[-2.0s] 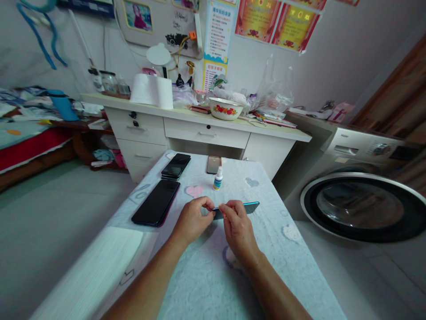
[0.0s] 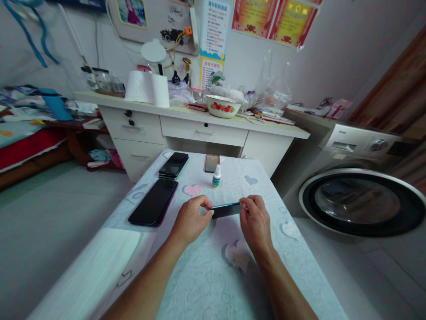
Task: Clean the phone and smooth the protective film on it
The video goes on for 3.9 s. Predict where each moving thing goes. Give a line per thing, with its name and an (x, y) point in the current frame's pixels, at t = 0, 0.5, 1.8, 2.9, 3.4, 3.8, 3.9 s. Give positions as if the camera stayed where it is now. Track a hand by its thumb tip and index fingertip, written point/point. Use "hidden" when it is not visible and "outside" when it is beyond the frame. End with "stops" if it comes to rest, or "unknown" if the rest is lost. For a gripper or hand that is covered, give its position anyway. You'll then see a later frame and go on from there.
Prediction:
blue-edged smartphone: (229, 210) (238, 207) (237, 206) (232, 208) (231, 208) (228, 209) (227, 210)
right hand: (246, 207)/(238, 201) (222, 216)/(211, 208) (222, 216)/(211, 208) (256, 201)/(252, 198) (250, 203)/(243, 199) (239, 207)/(231, 202) (236, 208)/(227, 203)

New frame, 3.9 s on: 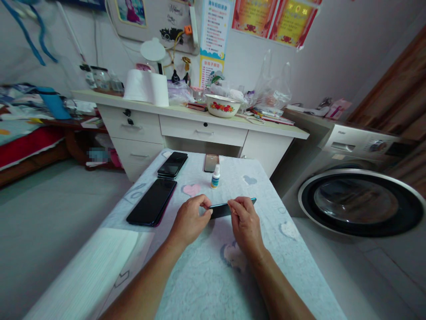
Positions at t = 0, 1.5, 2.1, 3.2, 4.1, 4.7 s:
right hand: (235, 208)/(226, 202) (230, 210)/(226, 205) (231, 210)/(226, 202) (237, 207)/(232, 201) (224, 213)/(216, 206) (245, 205)/(239, 199)

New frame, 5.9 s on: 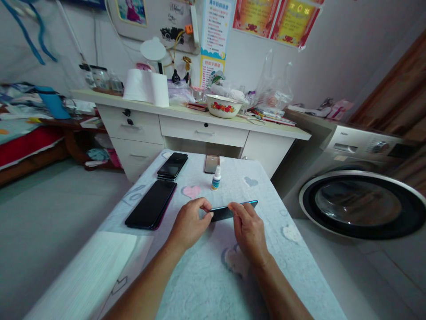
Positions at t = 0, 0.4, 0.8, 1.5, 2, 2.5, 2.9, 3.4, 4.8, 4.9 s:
blue-edged smartphone: (227, 212) (230, 211) (232, 210) (232, 211) (235, 206) (233, 208) (231, 211) stops
small orange wipe: hidden (253, 200) (258, 200) (257, 207) (263, 200) (264, 198) (246, 203) (239, 208) stops
left hand: (209, 214)/(211, 212) (210, 214)/(210, 212) (210, 213)/(210, 212) (210, 214)/(211, 212) (211, 213)/(212, 212) (210, 218)/(213, 217) (213, 222)/(215, 219) (228, 221)/(230, 209) (222, 218)/(227, 212) (223, 219)/(228, 213)
right hand: (237, 212)/(229, 206) (257, 203)/(251, 200) (260, 199)/(256, 199) (258, 208)/(259, 210) (265, 199)/(262, 199) (267, 201)/(262, 197) (252, 211)/(245, 202) (245, 217)/(238, 206) stops

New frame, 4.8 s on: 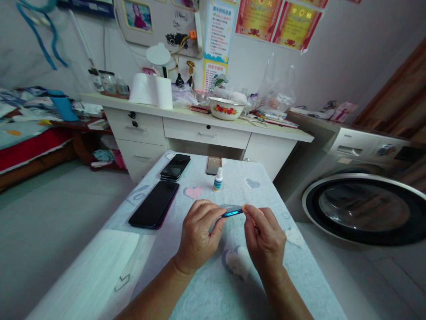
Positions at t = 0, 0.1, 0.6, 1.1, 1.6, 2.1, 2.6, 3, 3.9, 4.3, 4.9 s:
small orange wipe: (244, 209) (241, 210) (229, 215) (249, 207) (240, 210) (228, 214) (242, 209) (238, 211) (243, 209) (244, 209) (231, 214)
right hand: (250, 217)/(244, 208) (247, 219)/(241, 209) (238, 227)/(229, 214) (254, 214)/(248, 205) (247, 220)/(240, 208) (237, 227)/(229, 214) (247, 218)/(242, 208) (244, 222)/(238, 210) (249, 218)/(243, 208) (249, 217)/(244, 208) (239, 226)/(231, 213)

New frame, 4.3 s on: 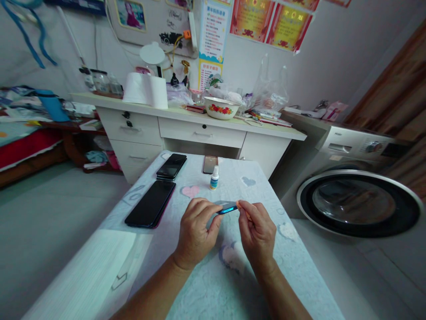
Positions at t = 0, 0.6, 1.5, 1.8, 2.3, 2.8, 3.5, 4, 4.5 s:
blue-edged smartphone: (228, 208) (230, 205) (227, 204) (229, 205) (232, 206) (229, 210) (239, 208) (238, 209) (228, 213)
small orange wipe: (238, 204) (226, 210) (239, 201) (241, 201) (247, 201) (232, 207) hidden hidden hidden
left hand: (220, 215)/(224, 210) (221, 216)/(225, 211) (217, 210)/(219, 204) (218, 211)/(221, 205) (220, 213)/(222, 209) (218, 220)/(220, 221) (215, 224)/(215, 220) (213, 219)/(216, 219) (216, 220)/(215, 220)
right hand: (243, 212)/(238, 204) (234, 221)/(226, 209) (243, 204)/(238, 201) (245, 204)/(240, 201) (250, 208)/(245, 201) (238, 213)/(231, 207) (225, 219)/(218, 214) (218, 222)/(213, 217) (232, 213)/(227, 210)

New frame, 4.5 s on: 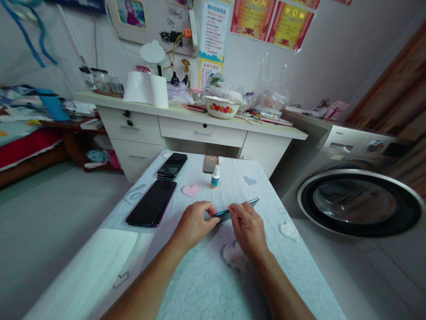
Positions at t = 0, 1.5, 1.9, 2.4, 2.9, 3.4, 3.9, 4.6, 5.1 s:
blue-edged smartphone: (229, 212) (240, 207) (241, 207) (230, 212) (231, 212) (235, 207) (241, 208) (229, 212) (230, 212)
right hand: (233, 212)/(228, 209) (224, 219)/(217, 216) (225, 218)/(218, 216) (239, 209)/(234, 206) (248, 203)/(244, 202) (227, 216)/(222, 213) (224, 217)/(218, 214) (241, 207)/(236, 203) (247, 204)/(243, 201)

